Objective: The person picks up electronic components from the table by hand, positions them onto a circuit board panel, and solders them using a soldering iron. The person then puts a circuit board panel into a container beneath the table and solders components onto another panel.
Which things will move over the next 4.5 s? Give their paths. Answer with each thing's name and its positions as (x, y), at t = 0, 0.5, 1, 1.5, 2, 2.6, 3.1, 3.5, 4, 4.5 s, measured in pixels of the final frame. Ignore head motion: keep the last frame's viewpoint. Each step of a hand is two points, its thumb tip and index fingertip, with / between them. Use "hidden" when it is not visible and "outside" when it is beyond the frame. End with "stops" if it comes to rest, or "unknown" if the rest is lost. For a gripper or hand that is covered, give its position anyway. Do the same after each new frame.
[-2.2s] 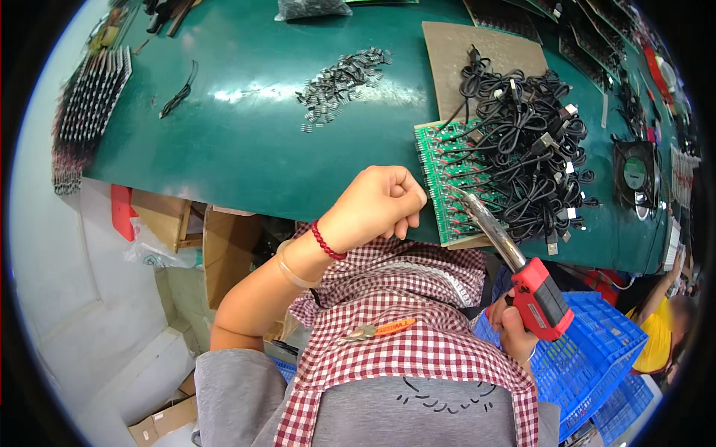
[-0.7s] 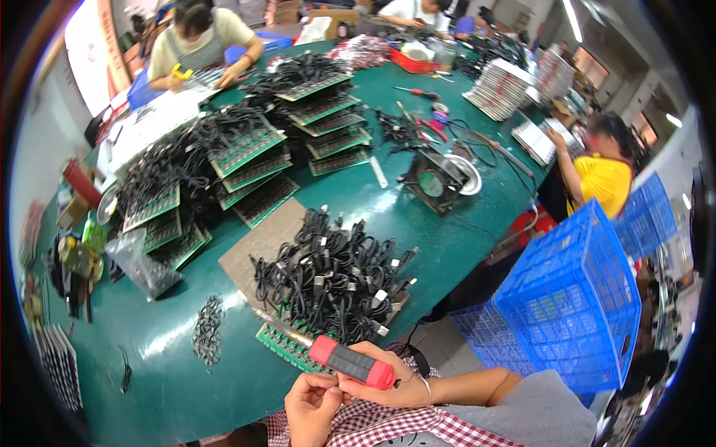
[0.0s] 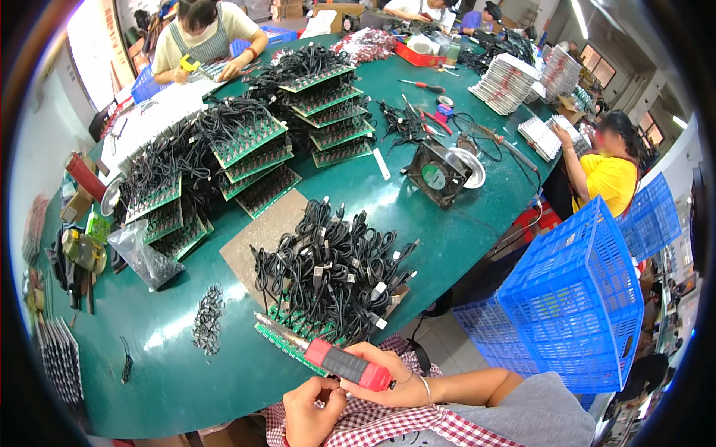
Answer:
red soldering gun: (337, 361) (416, 328) (417, 342) (418, 342) (419, 343) (422, 343) (427, 344) stops
small black electronic component: (337, 384) (305, 357) (305, 350) stops
left hand: (341, 390)/(338, 388) (302, 362)/(305, 365) (303, 354)/(306, 361) stops
right hand: (349, 390)/(340, 357) (417, 361)/(401, 326) (414, 373)/(406, 354) (414, 373)/(413, 368) (416, 372)/(410, 364) (415, 375)/(418, 373) (419, 376)/(415, 360) (421, 376)/(417, 368) (418, 377)/(413, 354) (420, 375)/(415, 355)

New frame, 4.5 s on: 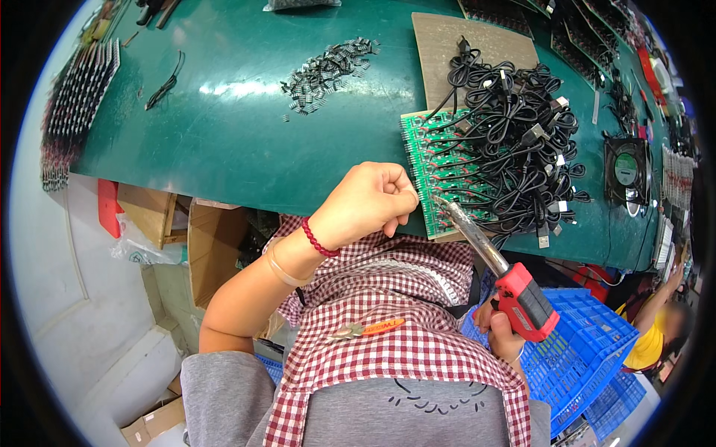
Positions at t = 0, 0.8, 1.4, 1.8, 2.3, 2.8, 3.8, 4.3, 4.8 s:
red soldering gun: (520, 294) (540, 290) (543, 259) (513, 257) (501, 261) (521, 296) (508, 298) stops
small black electronic component: hidden hidden (447, 250) (462, 285) (449, 280) (419, 211) stops
left hand: (413, 200)/(408, 206) (297, 103)/(289, 107) (432, 240)/(438, 238) (456, 292)/(456, 275) (435, 276)/(436, 273) (416, 209)/(410, 215) stops
right hand: (491, 318)/(494, 291) (512, 316)/(508, 285) (488, 288)/(508, 251) (458, 295)/(476, 256) (455, 292)/(468, 267) (498, 322)/(496, 288) (476, 318)/(480, 312) stops

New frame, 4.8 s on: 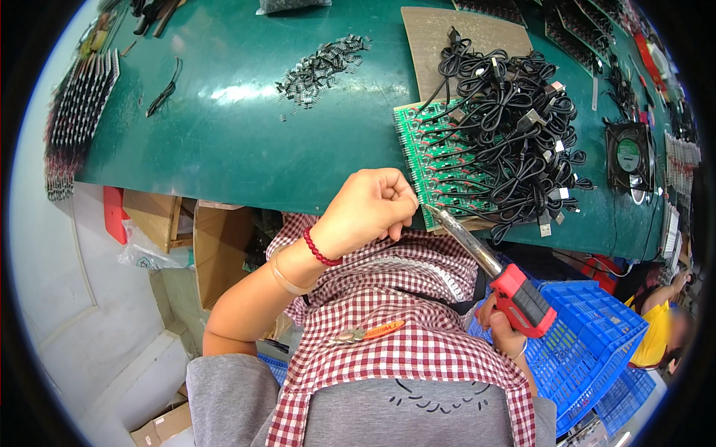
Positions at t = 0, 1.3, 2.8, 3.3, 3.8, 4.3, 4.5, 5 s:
red soldering gun: (517, 293) (508, 251) (512, 299) (517, 304) (517, 295) (518, 301) (525, 301) (517, 296)
small black electronic component: hidden (457, 277) (421, 213) stops
left hand: (413, 200)/(409, 207) (451, 276)/(448, 274) (414, 214)/(411, 219) stops
right hand: (482, 316)/(485, 307) (457, 286)/(468, 269) (478, 324)/(483, 313) (481, 327)/(486, 318) (483, 318)/(487, 307) (481, 325)/(485, 315) (490, 322)/(496, 302) (484, 318)/(488, 306)

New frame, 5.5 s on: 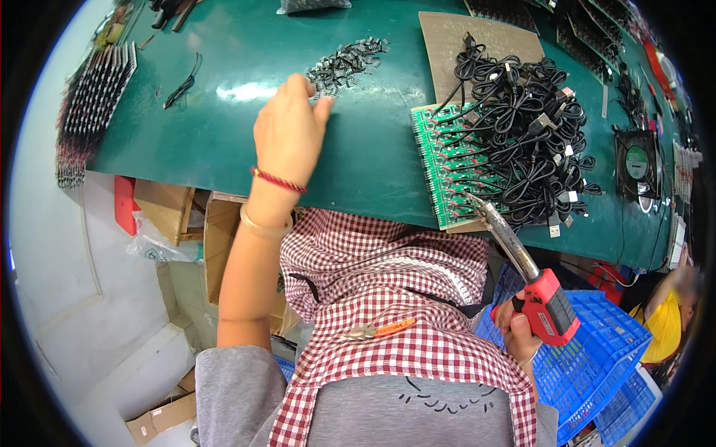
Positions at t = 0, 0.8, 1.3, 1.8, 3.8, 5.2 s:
red soldering gun: (546, 298) (521, 258) (511, 254) (525, 252) (522, 310) (529, 311)
small black electronic component: hidden (467, 287) (461, 282) (464, 280) (436, 224) (437, 223)
left hand: (323, 98)/(307, 97) (463, 288)/(454, 284) (453, 285)/(450, 279) (455, 285)/(453, 276) (430, 224)/(426, 227) (430, 225)/(426, 227)
right hand: (516, 322)/(518, 289) (466, 293)/(485, 256) (462, 288)/(469, 270) (471, 278)/(473, 270) (487, 328)/(492, 321) (498, 332)/(501, 317)

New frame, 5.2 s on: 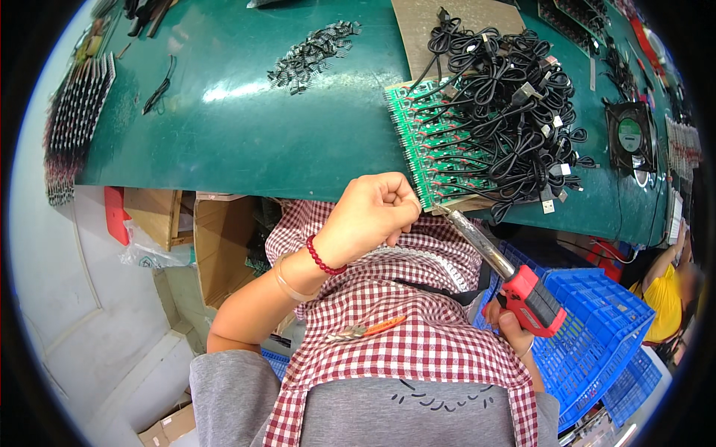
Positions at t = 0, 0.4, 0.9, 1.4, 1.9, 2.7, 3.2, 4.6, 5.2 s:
red soldering gun: (527, 294) (527, 294) (548, 280) (602, 67) (545, 52) (629, 102) (684, 238) (553, 191) (594, 177)
green circuit board panel with USB cables: (426, 145) (426, 145) (426, 145) (435, 144) (435, 144) (437, 136) outside (306, 231) (395, 199)
left hand: (415, 209)/(411, 211) (415, 209)/(411, 211) (408, 191)/(403, 183) (410, 89)/(410, 98) (420, 95)/(416, 102) (413, 58)/(415, 70) unknown
right hand: (496, 317)/(498, 301) (487, 320)/(492, 303) (523, 310)/(519, 268) (599, 94)/(560, 63) (535, 71)/(506, 52) (631, 111)/(607, 79) (688, 245)/(691, 208) (520, 222)/(505, 178) (572, 187)/(565, 156)

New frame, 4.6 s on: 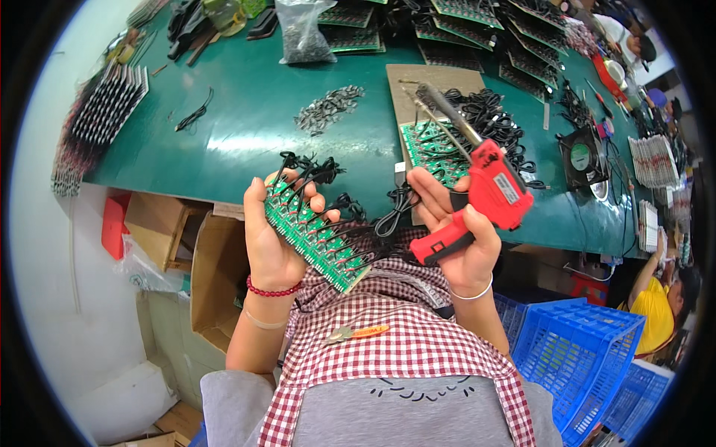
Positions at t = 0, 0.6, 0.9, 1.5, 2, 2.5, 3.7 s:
red soldering gun: (492, 184) (533, 180) (558, 177) (539, 179) (554, 181) (569, 215) (576, 160)
green circuit board panel with USB cables: (315, 235) (384, 217) (380, 221) (218, 303) (251, 307) (251, 307) hidden
left hand: (257, 179)/(294, 175) (349, 155)/(378, 159) (333, 154)/(367, 156) (181, 283)/(197, 280) (202, 309)/(204, 315) (401, 236)/(383, 207) (452, 212)/(451, 151)
right hand: (472, 207)/(459, 182) (515, 189)/(508, 170) (539, 187)/(529, 161) (530, 195)/(513, 170) (544, 197)/(530, 173) (557, 230)/(546, 209) (568, 172)/(557, 151)

